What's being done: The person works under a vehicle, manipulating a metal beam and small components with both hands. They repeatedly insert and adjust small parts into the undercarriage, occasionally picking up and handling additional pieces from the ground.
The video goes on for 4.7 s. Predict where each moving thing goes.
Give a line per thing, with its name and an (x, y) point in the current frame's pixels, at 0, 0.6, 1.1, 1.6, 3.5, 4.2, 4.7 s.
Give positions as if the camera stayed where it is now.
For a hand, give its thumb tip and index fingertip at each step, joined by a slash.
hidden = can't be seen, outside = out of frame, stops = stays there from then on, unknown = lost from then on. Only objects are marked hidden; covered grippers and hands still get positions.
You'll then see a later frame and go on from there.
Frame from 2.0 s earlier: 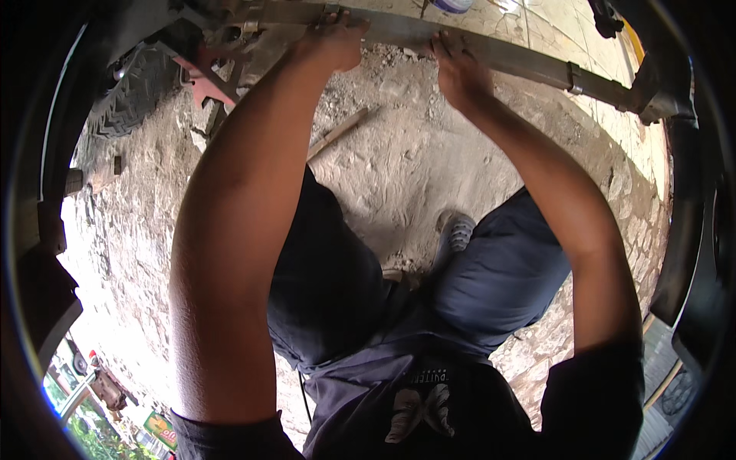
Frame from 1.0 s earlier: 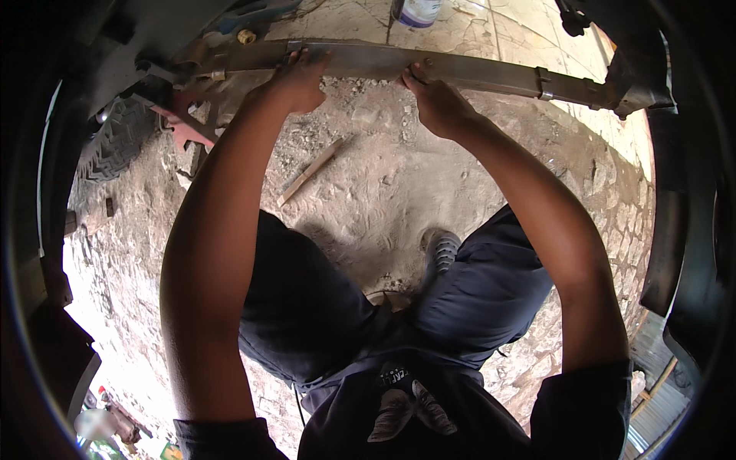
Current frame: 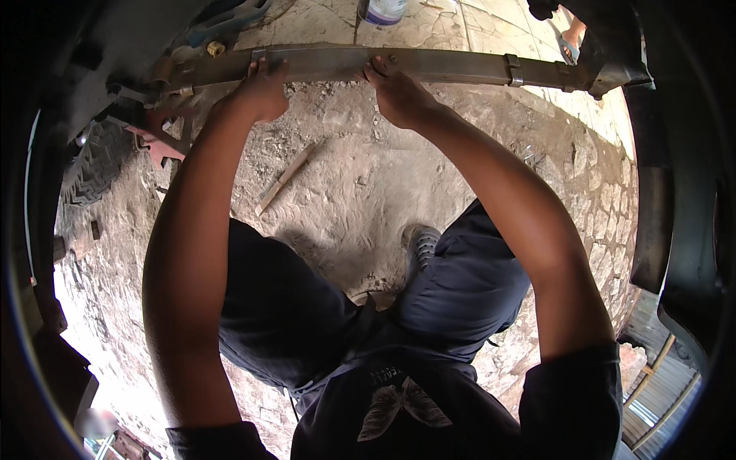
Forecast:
small reddish-brown piece of sandpaper: (375, 64) (378, 60) (380, 55) (364, 66) (343, 61) (306, 63) (289, 62)
left hand: (275, 98)/(282, 59) (287, 103)/(277, 47) (285, 105)/(275, 50) (297, 111)/(280, 55) (288, 106)/(271, 55) (271, 91)/(265, 50) (252, 95)/(251, 59)
right hand: (383, 85)/(368, 60) (386, 81)/(369, 53) (386, 81)/(375, 52) (375, 82)/(361, 55) (338, 81)/(317, 55) (325, 82)/(306, 54) (303, 82)/(285, 49)

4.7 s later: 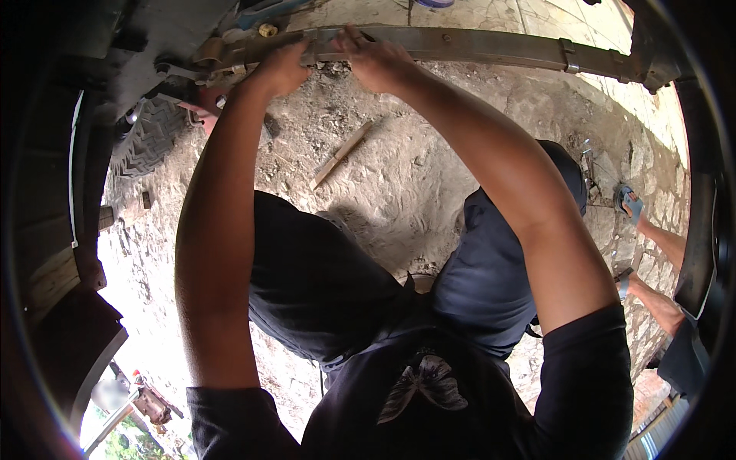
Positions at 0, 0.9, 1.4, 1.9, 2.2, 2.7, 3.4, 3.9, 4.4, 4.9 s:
small reddish-brown piece of sandpaper: (346, 39) (328, 47) (343, 79) (402, 74) (392, 69) (384, 67) (408, 204) (438, 206) (422, 171) (439, 149)
left hand: (310, 70)/(308, 37) (302, 74)/(304, 42) (301, 71)/(300, 45) (370, 62)/(373, 51) (374, 74)/(374, 52) (358, 50)/(363, 22) (389, 223)/(389, 145) (391, 226)/(392, 153) (392, 186)/(380, 132) (405, 179)/(400, 144)
right hand: (362, 59)/(341, 27) (344, 68)/(333, 34) (358, 96)/(339, 74) (398, 48)/(380, 59) (410, 61)/(404, 55) (396, 69)/(390, 64) (439, 226)/(457, 168) (453, 251)/(443, 189) (462, 196)/(445, 139) (462, 162)/(450, 120)

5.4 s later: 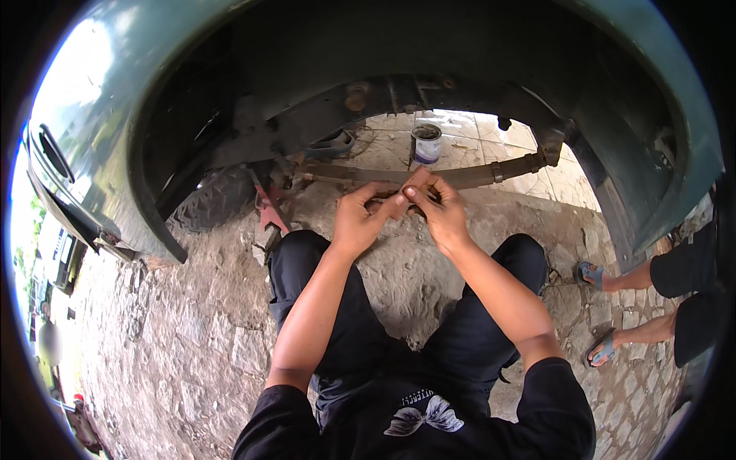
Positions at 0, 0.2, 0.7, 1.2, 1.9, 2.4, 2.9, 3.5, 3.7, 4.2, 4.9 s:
small reddish-brown piece of sandpaper: (411, 190) (408, 184) (409, 195) (406, 209) (437, 204) hidden hidden hidden hidden hidden hidden
left hand: (400, 203)/(396, 189) (400, 204)/(397, 190) (406, 207)/(404, 203) (407, 205)/(401, 210) (428, 198)/(430, 206) (472, 170)/(459, 166) (447, 175)/(440, 171) (466, 190)/(463, 182) (467, 190)/(464, 186) (467, 193)/(465, 189) (470, 190)/(477, 186)
right hand: (409, 189)/(411, 181) (408, 187)/(409, 180) (412, 188)/(420, 183) (416, 196)/(420, 191) (442, 207)/(438, 193) (517, 155)/(514, 150) (504, 156)/(503, 153) (513, 177)/(509, 178) (513, 171)/(511, 173) (512, 175)/(512, 179) (514, 166)/(513, 170)

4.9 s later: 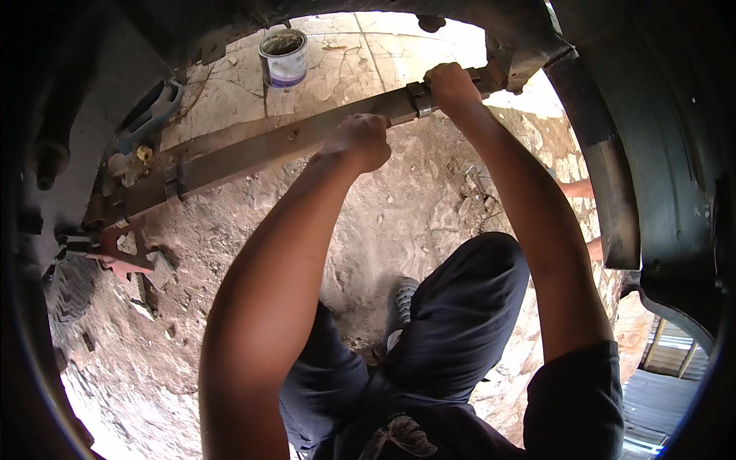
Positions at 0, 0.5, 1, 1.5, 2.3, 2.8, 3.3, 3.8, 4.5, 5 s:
left hand: (374, 140)/(384, 126) (376, 140)/(382, 133) (364, 135)/(369, 127) (352, 131)/(352, 112) (337, 121)/(332, 105) (297, 121)/(299, 92) (250, 129)/(260, 116) (237, 132)/(245, 125) (244, 150)/(246, 132) (269, 156)/(265, 137)
right hand: (437, 81)/(434, 85) (431, 79)/(428, 81) (422, 107)/(417, 102) (419, 96)/(412, 97) (394, 107)/(393, 111) (364, 114)/(363, 114) (325, 123)/(321, 124) (305, 125)/(307, 124) (298, 130)/(299, 126) (311, 118)/(310, 118)

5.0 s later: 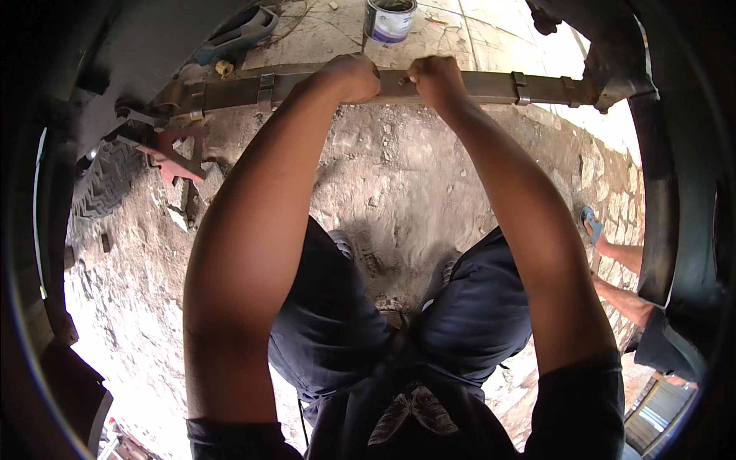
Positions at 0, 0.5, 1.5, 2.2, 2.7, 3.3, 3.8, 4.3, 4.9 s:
small reddish-brown piece of sandpaper: hidden hidden hidden hidden (328, 99) (171, 108) (182, 96) (187, 90) (180, 90)
left hand: (375, 94)/(372, 78) (356, 84)/(360, 75) (360, 91)/(356, 84) (344, 106)/(344, 98) (288, 123)/(278, 115) (149, 130)/(143, 118) (160, 152)/(152, 129) (164, 140)/(157, 115) (166, 147)/(162, 118)
right hand: (416, 75)/(415, 75) (411, 73)/(408, 72) (406, 84)/(406, 86) (416, 69)/(415, 70) (317, 86)/(316, 82) (170, 101)/(169, 95) (179, 93)/(180, 89) (176, 89)/(181, 84) (171, 94)/(177, 89)

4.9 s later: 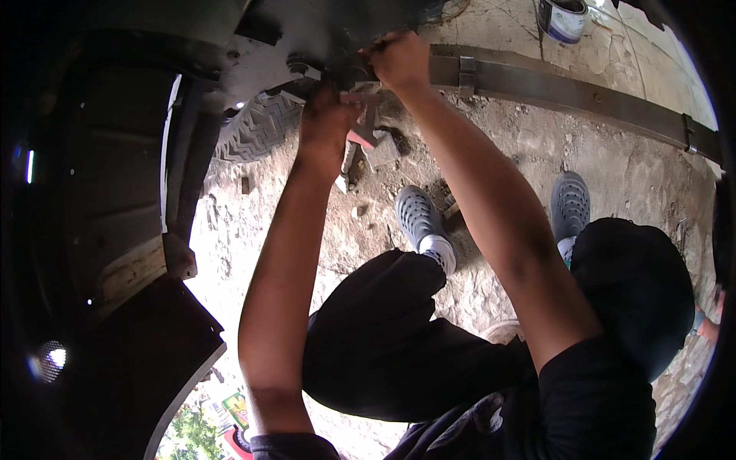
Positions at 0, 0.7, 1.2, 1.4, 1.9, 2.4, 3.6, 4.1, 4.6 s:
small reddish-brown piece of sandpaper: (368, 53) (363, 63) (368, 52) (362, 65) (370, 55) (362, 59) (365, 142) (316, 173) (329, 171)
left hand: (357, 110)/(352, 79) (354, 112)/(351, 74) (355, 113)/(350, 72) (352, 115)/(351, 74) (357, 113)/(355, 76) (351, 118)/(352, 78) (342, 188)/(331, 153) (316, 200)/(303, 173) (320, 208)/(309, 180)
right hand: (357, 56)/(363, 51) (359, 58)/(364, 53) (359, 48)/(367, 45) (356, 54)/(363, 49) (360, 48)/(368, 45) (355, 53)/(364, 50) (364, 128)/(357, 118) (332, 186)/(313, 152) (348, 177)/(324, 130)

